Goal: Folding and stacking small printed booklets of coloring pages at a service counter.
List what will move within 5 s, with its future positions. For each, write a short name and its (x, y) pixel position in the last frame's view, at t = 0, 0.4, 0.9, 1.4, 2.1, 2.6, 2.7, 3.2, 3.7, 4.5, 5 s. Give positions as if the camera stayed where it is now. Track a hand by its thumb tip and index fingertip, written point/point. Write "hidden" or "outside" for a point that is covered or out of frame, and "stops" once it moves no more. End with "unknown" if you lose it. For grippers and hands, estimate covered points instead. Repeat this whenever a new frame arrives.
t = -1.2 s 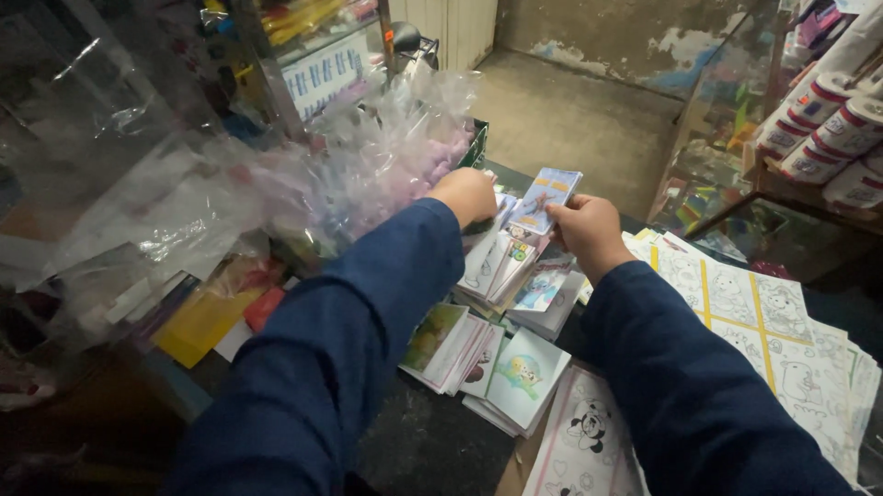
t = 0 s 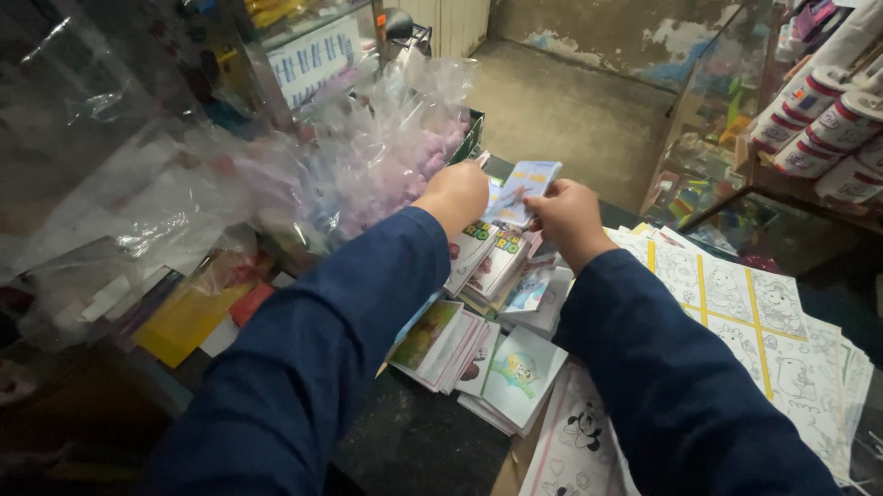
small blue folded booklet: (524, 192) (504, 187) (499, 200) (491, 235) stops
left hand: (473, 195)/(469, 192) (479, 201)/(476, 197) (479, 207)/(477, 209) (486, 211)/(477, 207) (591, 456)/(585, 408) outside outside outside outside outside outside
right hand: (527, 197)/(531, 200) (501, 198)/(512, 211) (506, 217)/(501, 209) (684, 255)/(675, 250) outside outside outside outside outside outside unknown

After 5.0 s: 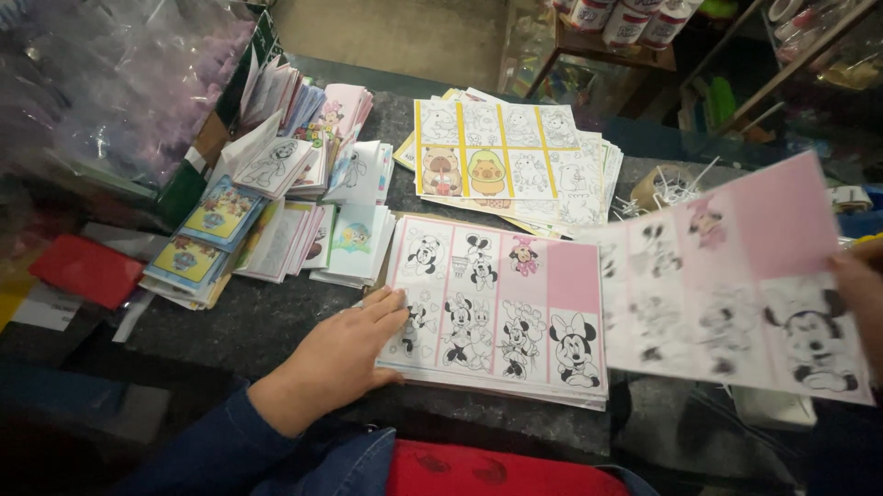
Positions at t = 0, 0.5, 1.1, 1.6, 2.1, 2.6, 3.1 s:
pink Minnie Mouse coloring sheet: (691, 292) (737, 264) (507, 319) (496, 324) (494, 321) (549, 292) (551, 271)
pink Minnie Mouse coloring sheet: (497, 303) (497, 303) (497, 303) (497, 303) (515, 239) (589, 271) (554, 271)
left hand: (394, 381)/(406, 313) (426, 354)/(425, 285) (491, 392)/(488, 315) (485, 414)/(493, 319) (485, 412)/(491, 319) (463, 315)/(423, 220) (450, 241)/(457, 223)

